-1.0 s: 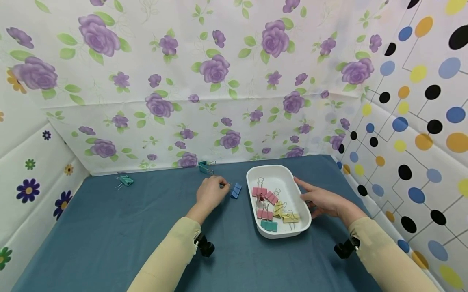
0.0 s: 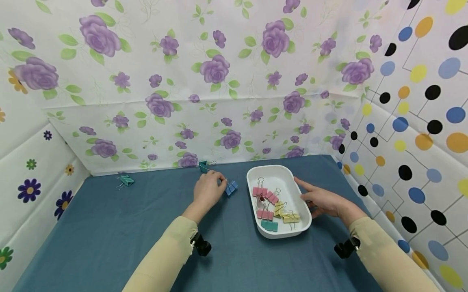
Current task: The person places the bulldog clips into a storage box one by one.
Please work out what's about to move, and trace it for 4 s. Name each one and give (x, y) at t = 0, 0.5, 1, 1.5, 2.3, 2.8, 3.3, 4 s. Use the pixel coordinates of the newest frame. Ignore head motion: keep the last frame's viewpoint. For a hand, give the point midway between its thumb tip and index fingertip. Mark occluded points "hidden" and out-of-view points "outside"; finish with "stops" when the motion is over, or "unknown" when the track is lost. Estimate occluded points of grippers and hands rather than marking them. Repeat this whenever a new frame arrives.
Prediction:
blue bulldog clip: (231, 188) (228, 184) (226, 180) (226, 175) (228, 169) (231, 163) (236, 158) (253, 158)
left hand: (224, 181) (221, 176) (219, 174) (218, 170) (221, 163) (223, 158) (228, 153) (244, 152)

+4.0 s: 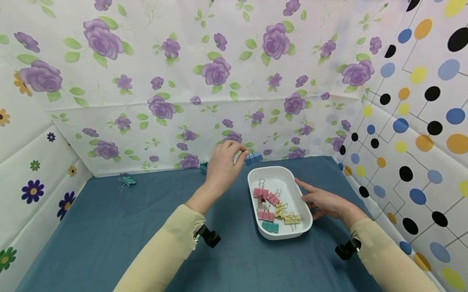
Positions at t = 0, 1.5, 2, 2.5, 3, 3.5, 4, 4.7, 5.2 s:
blue bulldog clip: (254, 159) (275, 178) (276, 186) (276, 189) (276, 191) (275, 209) stops
left hand: (245, 153) (268, 170) (269, 177) (271, 181) (270, 182) (270, 179) (266, 175) (246, 170) (234, 170)

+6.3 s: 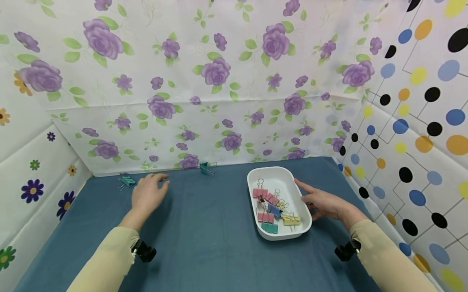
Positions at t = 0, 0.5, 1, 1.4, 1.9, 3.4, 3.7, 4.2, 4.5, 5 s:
teal bulldog clip: (128, 181) (128, 181) (128, 181) (128, 181) (129, 180) (136, 183) (141, 184) (153, 189) (161, 191) (167, 194)
left hand: (168, 179) (144, 189) (132, 193) (131, 190) (134, 191) (150, 194) (159, 196) (171, 201) (179, 206) (182, 204)

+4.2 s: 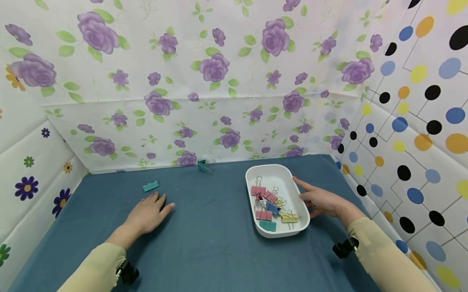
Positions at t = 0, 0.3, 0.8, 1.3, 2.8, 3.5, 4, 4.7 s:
teal bulldog clip: (151, 187) (158, 189) (164, 192) (164, 190) (166, 191) (163, 194) (169, 190) (181, 187)
left hand: (169, 199) (177, 204) (180, 202) (168, 186) (160, 189) (158, 186) (164, 183) (174, 181)

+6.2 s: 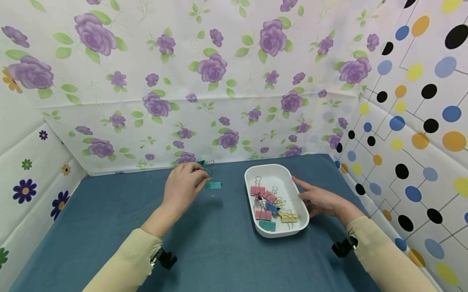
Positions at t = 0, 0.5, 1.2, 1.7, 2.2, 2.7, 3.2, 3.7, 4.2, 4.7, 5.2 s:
teal bulldog clip: (214, 186) (224, 185) (242, 183) (252, 182) (260, 181) (266, 180) (261, 194) stops
left hand: (207, 179) (218, 178) (235, 175) (244, 174) (251, 174) (256, 174) (260, 175) (257, 174) (249, 168) (240, 166) (228, 168)

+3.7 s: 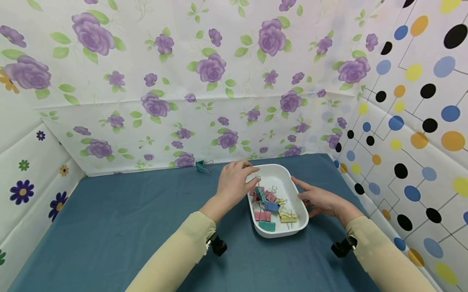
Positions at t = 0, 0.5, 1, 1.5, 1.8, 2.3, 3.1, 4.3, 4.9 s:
teal bulldog clip: (200, 165) (200, 165) (200, 165) (200, 165) (200, 165) (200, 165) hidden (198, 175) (199, 174)
left hand: (256, 174) (248, 168) (239, 166) (227, 169) (220, 170) (211, 170) unknown

